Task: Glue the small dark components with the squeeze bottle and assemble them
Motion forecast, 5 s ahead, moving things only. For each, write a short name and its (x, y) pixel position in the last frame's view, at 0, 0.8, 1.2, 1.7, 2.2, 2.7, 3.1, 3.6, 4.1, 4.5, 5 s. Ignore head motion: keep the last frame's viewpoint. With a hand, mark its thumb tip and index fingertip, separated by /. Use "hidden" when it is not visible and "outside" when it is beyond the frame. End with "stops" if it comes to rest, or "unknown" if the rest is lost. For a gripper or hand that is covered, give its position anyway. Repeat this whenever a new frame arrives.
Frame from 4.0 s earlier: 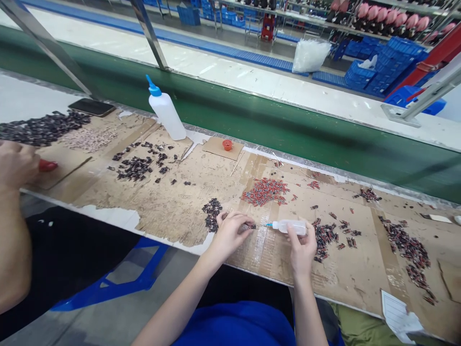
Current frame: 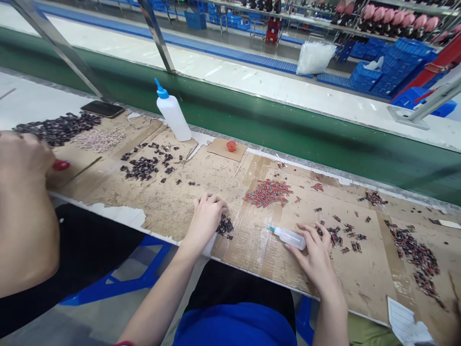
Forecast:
small clear squeeze bottle with blue tip: (290, 237) (295, 235) (289, 233) (288, 233) (288, 233) (294, 226) (300, 226) stops
small dark component: hidden (260, 230) (261, 228) (261, 228) (261, 228) (254, 224) (252, 221) (258, 217) (261, 221) (262, 224) (264, 225)
small red component: hidden hidden hidden hidden hidden hidden (268, 203) (261, 215) (262, 220) (264, 222) (266, 225)
left hand: (226, 206)/(228, 212) (257, 229)/(263, 225) (258, 229)/(262, 226) (258, 229)/(261, 227) (258, 230)/(261, 228) (248, 222)/(255, 225) (247, 221)/(252, 220) (253, 220)/(257, 218) (258, 224)/(262, 223) (260, 227)/(265, 227) (262, 228)/(267, 229)
right hand: (287, 242)/(292, 235) (298, 229)/(292, 234) (289, 227)/(286, 236) (288, 226)/(284, 234) (287, 226)/(285, 235) (294, 217)/(294, 213) (267, 197)/(267, 204) (262, 215)/(262, 217) (263, 220)/(260, 220) (265, 225)/(262, 224) (268, 228)/(264, 228)

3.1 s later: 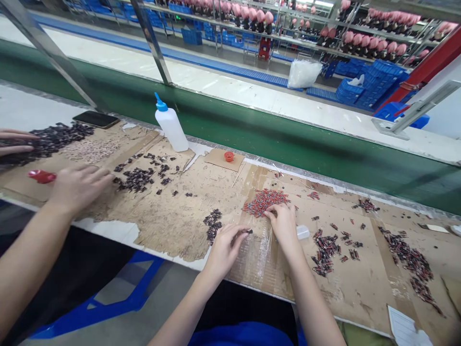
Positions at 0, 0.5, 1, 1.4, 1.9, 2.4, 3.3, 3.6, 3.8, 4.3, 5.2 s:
small clear squeeze bottle with blue tip: (299, 234) (299, 234) (299, 234) (299, 234) (299, 234) (299, 234) (295, 238) (303, 248) (303, 247) (283, 244) (283, 242)
small dark component: (250, 232) (257, 227) (259, 232) (262, 235) (264, 237) (284, 235) hidden hidden hidden hidden hidden
small red component: (265, 212) (260, 225) (261, 231) (263, 233) (265, 236) (285, 235) hidden hidden hidden hidden hidden
left hand: (245, 233)/(251, 231) (251, 231)/(255, 229) (257, 235)/(261, 234) (260, 238)/(264, 238) (262, 240)/(266, 240) (265, 239)/(267, 224) (225, 215)/(236, 216) (253, 237)/(258, 240) (247, 240)/(253, 241) (251, 242)/(256, 244) (250, 243)/(253, 245)
right hand: (264, 206)/(264, 214) (261, 226)/(260, 228) (263, 231)/(258, 231) (265, 236)/(261, 235) (268, 239)/(264, 239) (290, 238)/(288, 235) (291, 243)/(292, 232) (297, 246)/(295, 238) (297, 244)/(294, 240) (279, 237)/(276, 245) (278, 235)/(275, 245)

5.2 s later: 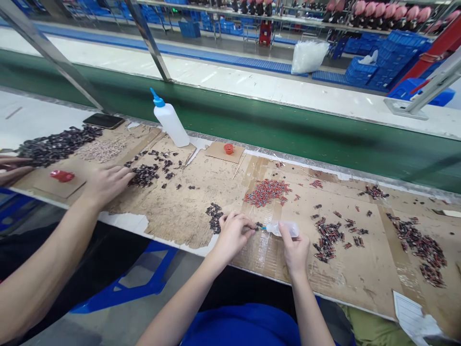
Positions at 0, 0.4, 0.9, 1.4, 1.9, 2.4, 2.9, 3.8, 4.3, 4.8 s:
small clear squeeze bottle with blue tip: (282, 229) (281, 229) (300, 222) (302, 222) (302, 222) (302, 222) (302, 222) (303, 225) (303, 228) (310, 237)
small dark component: (256, 228) (256, 228) (253, 224) (248, 217) (255, 223) (258, 225) (263, 231) hidden hidden hidden
small red component: hidden hidden hidden hidden (257, 222) (260, 225) (266, 230) hidden hidden hidden
left hand: (252, 232)/(255, 233) (252, 232)/(255, 232) (248, 225)/(252, 226) (244, 219)/(250, 218) (252, 223)/(258, 222) (257, 230)/(261, 230) (261, 233)/(266, 233) (255, 226)/(262, 228) (263, 228)/(263, 228) (254, 223)/(256, 225)
right hand: (279, 223)/(277, 233) (278, 223)/(276, 233) (294, 214)/(301, 210) (260, 203)/(258, 206) (266, 224)/(255, 227) (264, 234)/(256, 236) (269, 234)/(266, 234) (298, 218)/(319, 214) (295, 220)/(302, 216) (307, 222)/(304, 231)

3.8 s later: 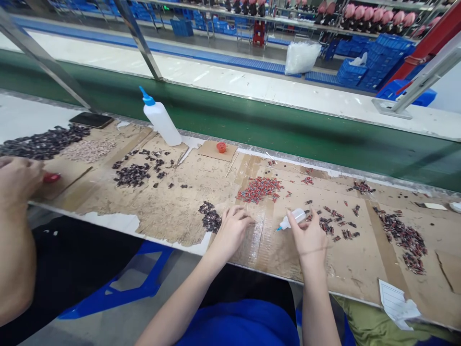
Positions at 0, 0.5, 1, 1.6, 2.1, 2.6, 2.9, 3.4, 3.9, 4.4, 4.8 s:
small clear squeeze bottle with blue tip: (293, 219) (292, 220) (297, 228) (276, 222) (272, 218) (272, 217) (271, 217) (276, 220) (282, 228) stops
small dark component: hidden (256, 225) (252, 223) (252, 223) (252, 223) (252, 223) (252, 223) (249, 220) (243, 214) (250, 215) (251, 218)
small red component: hidden hidden hidden hidden hidden hidden hidden hidden (288, 195) (253, 213) (254, 216)
left hand: (248, 222)/(255, 223) (256, 224)/(256, 224) (247, 219)/(249, 221) (247, 224)/(251, 220) (248, 224)/(251, 223) (248, 224)/(251, 223) (248, 224)/(250, 224) (244, 220)/(248, 221) (238, 217)/(244, 215) (244, 216)/(250, 216) (248, 220)/(253, 219)
right hand: (290, 213)/(310, 209) (285, 215)/(293, 211) (296, 215)/(295, 224) (275, 217)/(273, 229) (270, 216)/(268, 226) (271, 216)/(269, 225) (272, 216)/(271, 226) (288, 215)/(296, 215) (286, 189)/(285, 196) (254, 216)/(251, 215) (253, 220)/(250, 219)

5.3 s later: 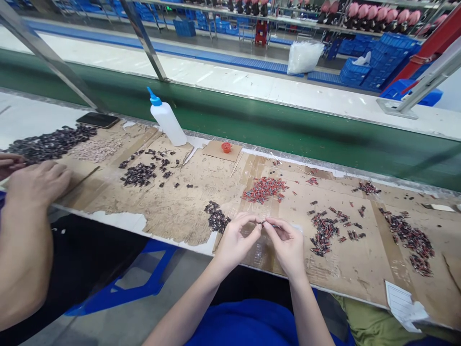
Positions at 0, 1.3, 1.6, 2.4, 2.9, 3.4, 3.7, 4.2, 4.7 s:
small clear squeeze bottle with blue tip: (295, 231) (297, 230) (296, 223) (277, 219) (280, 220) (279, 220) (296, 222) (301, 216) (301, 216)
small dark component: hidden (253, 224) (255, 218) (256, 219) (255, 220) (255, 219) (255, 219) (255, 220) (253, 210)
small red component: hidden hidden hidden hidden hidden hidden hidden (266, 200) (260, 208)
left hand: (259, 225)/(264, 225) (248, 223)/(253, 226) (251, 219)/(257, 218) (252, 220)/(257, 213) (252, 220)/(256, 214) (252, 220)/(256, 218) (251, 219)/(258, 215) (251, 218)/(255, 220) (250, 211)/(256, 211)
right hand: (264, 225)/(263, 222) (290, 230)/(290, 225) (293, 219)/(289, 220) (274, 215)/(273, 224) (278, 215)/(275, 223) (277, 216)/(276, 225) (294, 217)/(301, 216) (267, 195)/(266, 199) (263, 206)/(261, 208)

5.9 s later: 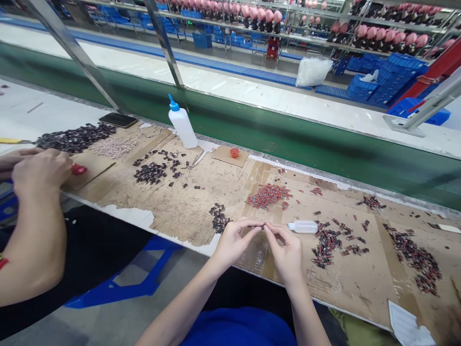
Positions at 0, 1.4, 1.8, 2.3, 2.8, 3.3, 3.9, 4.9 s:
small clear squeeze bottle with blue tip: (303, 227) (299, 224) (296, 231) (284, 234) (280, 232) (281, 232) (296, 234) (301, 233)
small dark component: hidden hidden (257, 232) (257, 232) (257, 232) (257, 232) (257, 231) (253, 218)
left hand: (261, 228)/(265, 226) (221, 208)/(234, 210) (254, 232)/(256, 236) (253, 233)/(257, 227) (254, 232)/(256, 231) (254, 232)/(255, 231) (253, 233)/(256, 231) (251, 220)/(254, 219)
right hand: (265, 229)/(260, 228) (297, 226)/(298, 219) (297, 229)/(294, 222) (281, 228)/(280, 235) (277, 228)/(277, 235) (279, 229)/(279, 235) (293, 229)/(295, 231) (264, 212)/(260, 209)

